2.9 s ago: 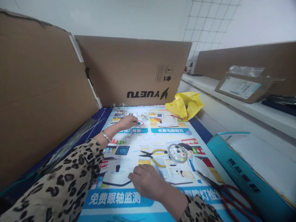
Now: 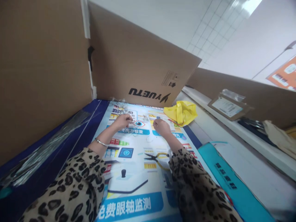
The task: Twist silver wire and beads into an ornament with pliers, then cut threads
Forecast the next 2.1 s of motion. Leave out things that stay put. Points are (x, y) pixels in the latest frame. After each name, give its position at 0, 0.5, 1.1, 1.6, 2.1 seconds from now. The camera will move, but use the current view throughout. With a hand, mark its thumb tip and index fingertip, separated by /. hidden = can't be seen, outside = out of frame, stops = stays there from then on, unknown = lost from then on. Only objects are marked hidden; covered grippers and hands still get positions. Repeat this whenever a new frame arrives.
left hand: (131, 122)/(132, 122) (131, 125)/(130, 124) (135, 124)/(135, 119) (147, 130)/(145, 129) (150, 137)/(148, 138)
right hand: (156, 125)/(154, 126) (199, 137)/(199, 138) (187, 125)/(188, 124) (174, 123)/(175, 121) (171, 127)/(171, 123)

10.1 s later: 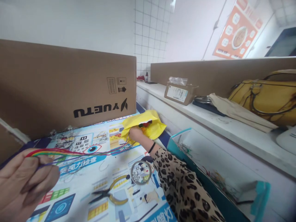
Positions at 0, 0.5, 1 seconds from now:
yellow bag: (145, 125) (144, 126) (131, 134)
bundle of colored threads: hidden (95, 162) (70, 180)
right hand: (126, 134)/(128, 130) (132, 136)/(134, 134) (88, 196)/(84, 168)

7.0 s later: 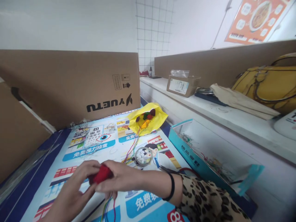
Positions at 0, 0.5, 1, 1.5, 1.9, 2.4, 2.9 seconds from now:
bundle of colored threads: (128, 156) (128, 156) (128, 156) (112, 170) (114, 166) (105, 164) (104, 165)
red yarn ball: (101, 175) (149, 117) hidden hidden hidden hidden hidden
left hand: (102, 180)/(103, 172) (107, 193)/(114, 182) (97, 189)/(99, 190) (115, 210)/(108, 199) (108, 194)/(107, 199) (101, 190)/(99, 202) (101, 190)/(98, 203)
right hand: (98, 192)/(99, 186) (143, 115)/(144, 115) (140, 122)/(140, 122) (142, 142)/(141, 140) (146, 141)/(145, 141) (126, 181)/(121, 183) (126, 183)/(114, 184)

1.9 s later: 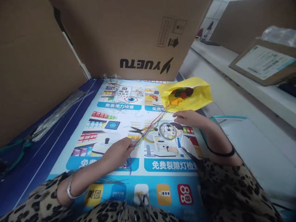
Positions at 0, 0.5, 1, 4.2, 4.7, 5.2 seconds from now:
bundle of colored threads: (148, 130) (141, 126) (140, 125) hidden (143, 134) (143, 132)
purple yarn ball: hidden hidden hidden (181, 102) (195, 96) (200, 84)
left hand: (132, 147)/(131, 150) (129, 142)/(125, 149) (129, 143)/(125, 150) unknown
right hand: (176, 119)/(174, 118) (151, 146)/(145, 145) (150, 147)/(139, 142) (182, 101)/(179, 99) (200, 90)/(190, 95) (211, 74)/(196, 82)

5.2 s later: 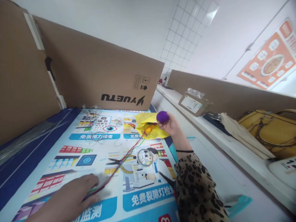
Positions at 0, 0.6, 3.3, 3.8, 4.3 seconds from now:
bundle of colored threads: (122, 160) hidden (126, 154) (125, 153) (127, 147)
purple yarn ball: (162, 117) (142, 149) hidden hidden hidden
left hand: (99, 192)/(99, 187) (137, 152)/(134, 145) (130, 140)/(129, 141) (123, 139)/(123, 139) (134, 138)/(132, 139)
right hand: (167, 111)/(160, 116) (150, 148)/(139, 140) unknown

